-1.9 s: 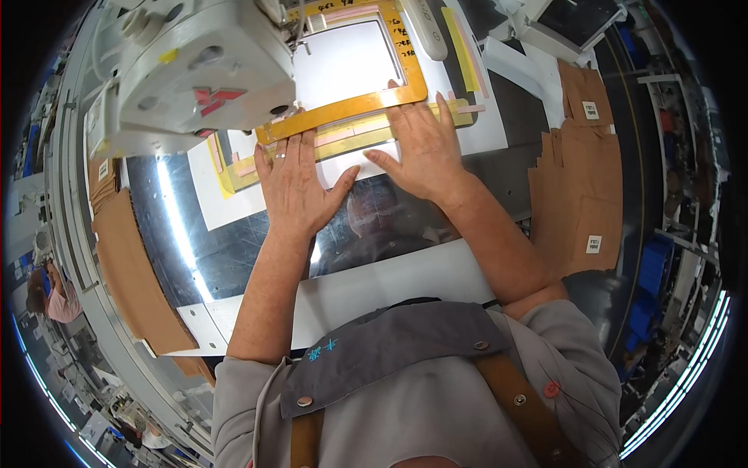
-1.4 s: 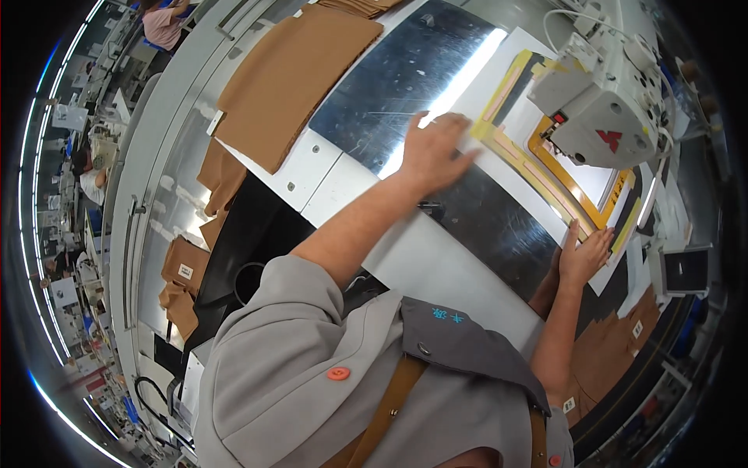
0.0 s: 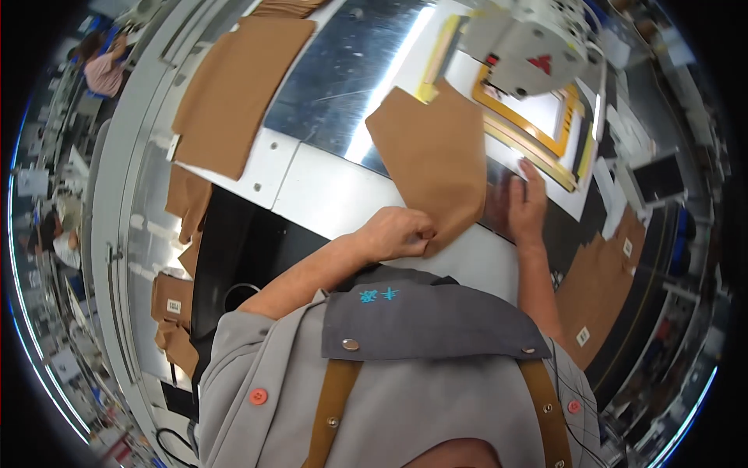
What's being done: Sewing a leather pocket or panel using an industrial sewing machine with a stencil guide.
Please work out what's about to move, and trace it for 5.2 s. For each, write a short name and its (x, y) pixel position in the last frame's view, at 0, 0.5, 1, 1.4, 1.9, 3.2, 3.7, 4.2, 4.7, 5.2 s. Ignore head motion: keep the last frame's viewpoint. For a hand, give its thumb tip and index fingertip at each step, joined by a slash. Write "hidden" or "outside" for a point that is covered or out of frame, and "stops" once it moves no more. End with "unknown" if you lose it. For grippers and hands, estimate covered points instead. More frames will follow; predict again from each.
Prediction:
large brown fabric panel: (432, 158) (455, 197) (525, 258) (476, 226) (480, 206) (510, 131) (531, 115) (532, 120) (532, 122) (536, 113)
left hand: (420, 236)/(424, 233) (428, 148)/(419, 130) (486, 233)/(471, 198) (521, 177)/(512, 162) (460, 138)/(451, 129) (426, 58)/(422, 46) (429, 89)/(429, 69) (470, 148)/(458, 101) (475, 134)/(463, 90) (447, 133)/(439, 90)
right hand: (515, 179)/(524, 162) (496, 166)/(512, 157) (576, 269)/(584, 256) (533, 203)/(544, 183) (556, 191)/(558, 190) (573, 94)/(575, 102) (580, 145)/(588, 136) (548, 193)/(565, 171) stops

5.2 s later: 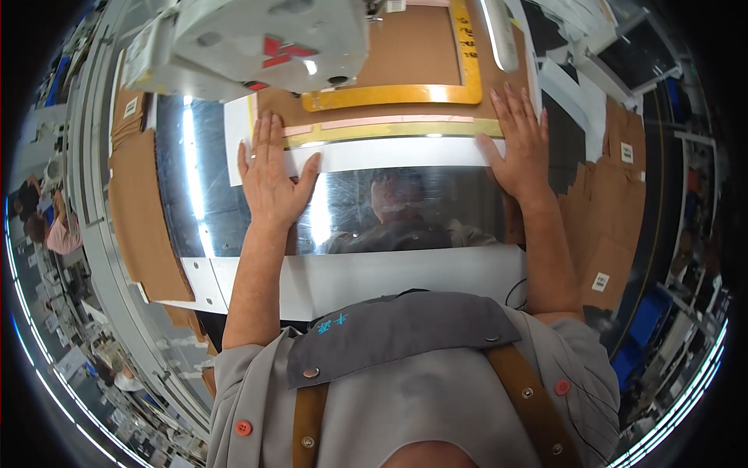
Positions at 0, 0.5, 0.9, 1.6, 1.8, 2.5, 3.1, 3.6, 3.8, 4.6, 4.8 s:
left hand: (315, 157)/(275, 119) (309, 156)/(272, 118) (308, 154)/(280, 116) (310, 155)/(282, 114) (307, 155)/(280, 116) (303, 153)/(276, 115) (308, 154)/(276, 116) (315, 144)/(273, 113) (345, 131)/(299, 96) (341, 121)/(298, 94) (346, 124)/(309, 95)
right hand: (479, 135)/(493, 94) (471, 134)/(493, 90) (469, 127)/(494, 85) (460, 156)/(475, 115) (462, 156)/(478, 114) (484, 146)/(511, 114) (486, 140)/(518, 110) (495, 129)/(519, 99) (523, 118)/(539, 95) (517, 100)/(535, 77) unknown

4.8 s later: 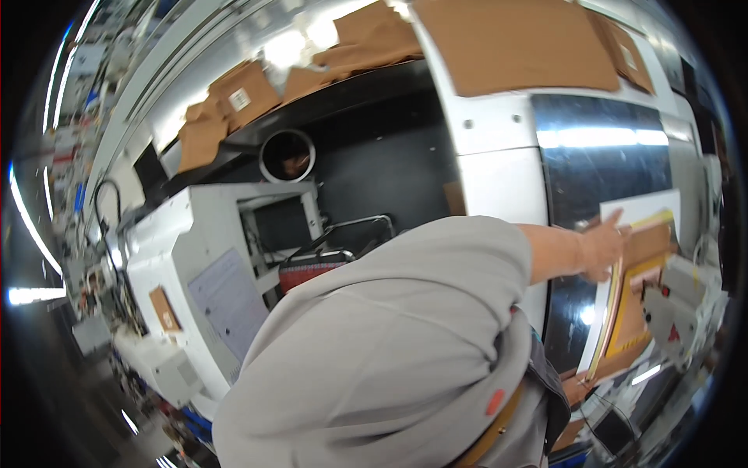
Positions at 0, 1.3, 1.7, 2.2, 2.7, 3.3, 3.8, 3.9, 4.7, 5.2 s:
brown pocket piece with white label: (572, 426) (572, 426) (568, 434) (576, 434) (577, 319) (550, 267) (555, 267) (559, 271) (567, 252) (567, 250)
left hand: (604, 274)/(618, 241) (589, 232)/(619, 202) (574, 237)/(598, 209) (582, 253)/(603, 234) (580, 290)/(578, 288) (567, 206)/(566, 214) (598, 234)/(606, 220) (597, 260)/(603, 248) (604, 254)/(601, 248) (603, 254)/(602, 247)

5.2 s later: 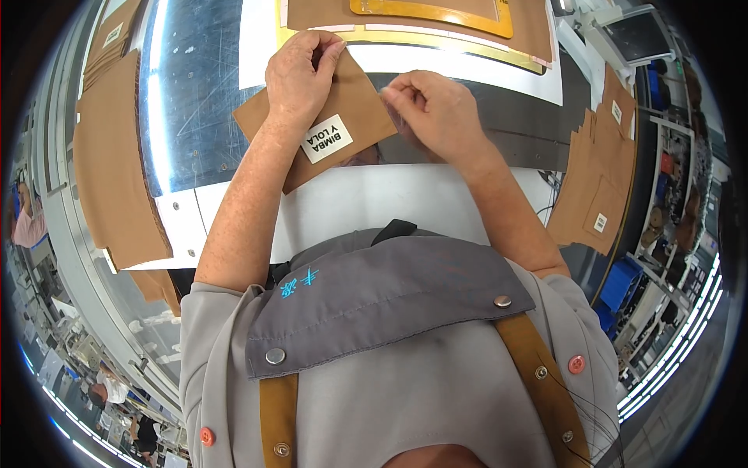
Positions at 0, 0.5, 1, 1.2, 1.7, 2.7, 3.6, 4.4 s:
brown pocket piece with white label: (317, 119) (317, 119) (310, 111) (307, 109) (322, 126) (396, 124) (449, 130) outside
left hand: (340, 45)/(332, 44) (340, 44)/(332, 42) (369, 102)/(365, 60) (379, 110)/(357, 48) (345, 141)/(325, 81) (392, 167)/(368, 94) (407, 188)/(403, 117) (408, 76)/(401, 23)
right hand: (397, 93)/(398, 93) (385, 119)/(384, 86) (384, 178)/(376, 123) (400, 174)/(389, 130) (374, 88)/(389, 70) (418, 93)/(430, 79) (416, 87)/(422, 78) outside

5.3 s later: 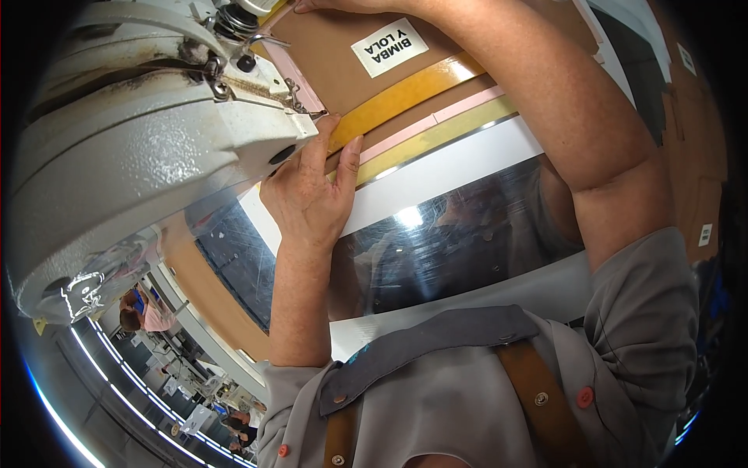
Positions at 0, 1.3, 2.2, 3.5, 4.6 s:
brown pocket piece with white label: (372, 37) (455, 62) (481, 115) (462, 141) (459, 171)
left hand: (357, 142)/(333, 123) (424, 155)/(415, 136) (423, 197)/(410, 184) (414, 293)/(419, 294) (439, 255)/(438, 250)
right hand: (304, 7)/outside outside (416, 48)/(441, 46) (410, 99)/(426, 64) (461, 230)/(447, 199)

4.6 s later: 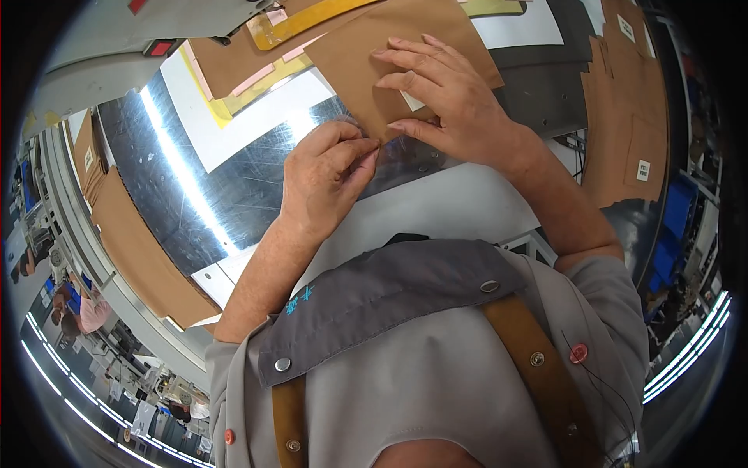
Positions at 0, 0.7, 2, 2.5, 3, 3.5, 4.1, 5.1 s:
brown pocket piece with white label: (397, 68) (398, 72) (401, 101) (406, 18) outside outside stops
left hand: (374, 153)/(374, 144) (350, 151)/(348, 146) (384, 184)/(388, 172) (373, 113)/(379, 89) (308, 45)/(309, 20) (331, 43)/(300, 12) (334, 45)/(292, 20) (315, 49)/(286, 23)
right hand: (397, 126)/(384, 90) (389, 119)/(378, 79) (354, 88)/(350, 55) outside outside outside outside outside

